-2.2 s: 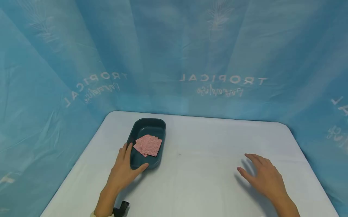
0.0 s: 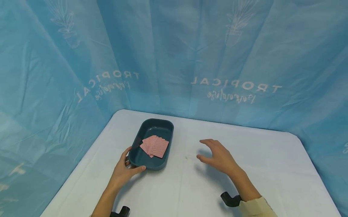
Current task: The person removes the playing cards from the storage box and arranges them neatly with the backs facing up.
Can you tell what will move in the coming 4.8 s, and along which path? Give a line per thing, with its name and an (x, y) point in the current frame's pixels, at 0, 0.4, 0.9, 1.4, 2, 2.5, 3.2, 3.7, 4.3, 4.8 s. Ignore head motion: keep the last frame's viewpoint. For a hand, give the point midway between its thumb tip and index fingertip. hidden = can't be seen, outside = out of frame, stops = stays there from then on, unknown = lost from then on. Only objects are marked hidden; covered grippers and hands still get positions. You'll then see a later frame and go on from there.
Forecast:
red-backed playing card: (161, 148) (161, 148) (161, 148) (161, 148) (161, 148) (161, 148) (155, 146) (154, 145) (155, 143) (157, 139)
right hand: (199, 149) (192, 147) (181, 144) (172, 140) (162, 140) (157, 143) (157, 148) (157, 147) (157, 144) (158, 140)

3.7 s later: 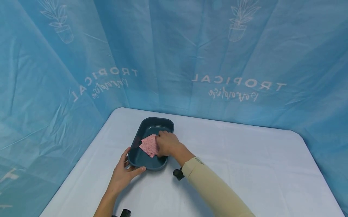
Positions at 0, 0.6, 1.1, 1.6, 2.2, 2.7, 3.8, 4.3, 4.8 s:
red-backed playing card: (154, 145) (155, 143) (157, 140) (167, 132) (177, 131) (181, 142) (186, 143) stops
right hand: (157, 147) (157, 144) (158, 140) (167, 132) (179, 131) (184, 143) (183, 138) (176, 132) (167, 133)

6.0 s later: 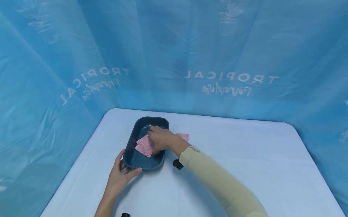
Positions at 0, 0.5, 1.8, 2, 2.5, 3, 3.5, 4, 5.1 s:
red-backed playing card: (150, 145) (148, 146) (149, 146) (149, 145) (149, 144) (150, 143) (154, 143) (156, 138) (183, 135)
right hand: (151, 144) (150, 146) (152, 146) (152, 146) (152, 145) (152, 144) (154, 144) (157, 139) (183, 135)

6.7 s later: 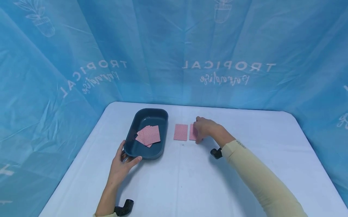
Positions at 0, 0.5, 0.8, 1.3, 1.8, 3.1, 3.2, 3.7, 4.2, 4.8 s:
red-backed playing card: (153, 134) (153, 134) (153, 134) (153, 134) (153, 134) (153, 134) (149, 133) (148, 133) stops
right hand: (196, 137) (193, 132) (185, 126) (173, 123) (164, 124) (150, 133) (150, 134) (151, 138) (151, 137) (149, 134)

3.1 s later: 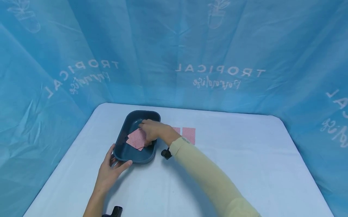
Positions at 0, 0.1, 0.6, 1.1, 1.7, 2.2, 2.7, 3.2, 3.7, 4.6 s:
red-backed playing card: (142, 137) (142, 137) (141, 137) (140, 138) (139, 135) (141, 133) (143, 129) (148, 127) (159, 128) (172, 128)
right hand: (142, 136) (142, 137) (143, 141) (143, 139) (141, 137) (143, 135) (145, 131) (150, 130) (160, 130) (174, 129)

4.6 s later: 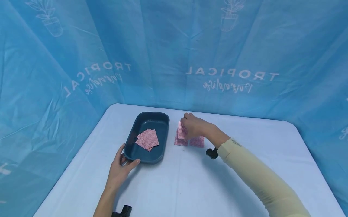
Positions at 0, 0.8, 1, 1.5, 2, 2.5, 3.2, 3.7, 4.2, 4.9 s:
red-backed playing card: (182, 130) (194, 129) (195, 129) (201, 133) (207, 136) (207, 136) stops
right hand: (183, 131) (196, 134) (197, 134) (203, 136) (209, 139) (210, 141) (203, 135) (193, 131) (180, 129) (161, 130)

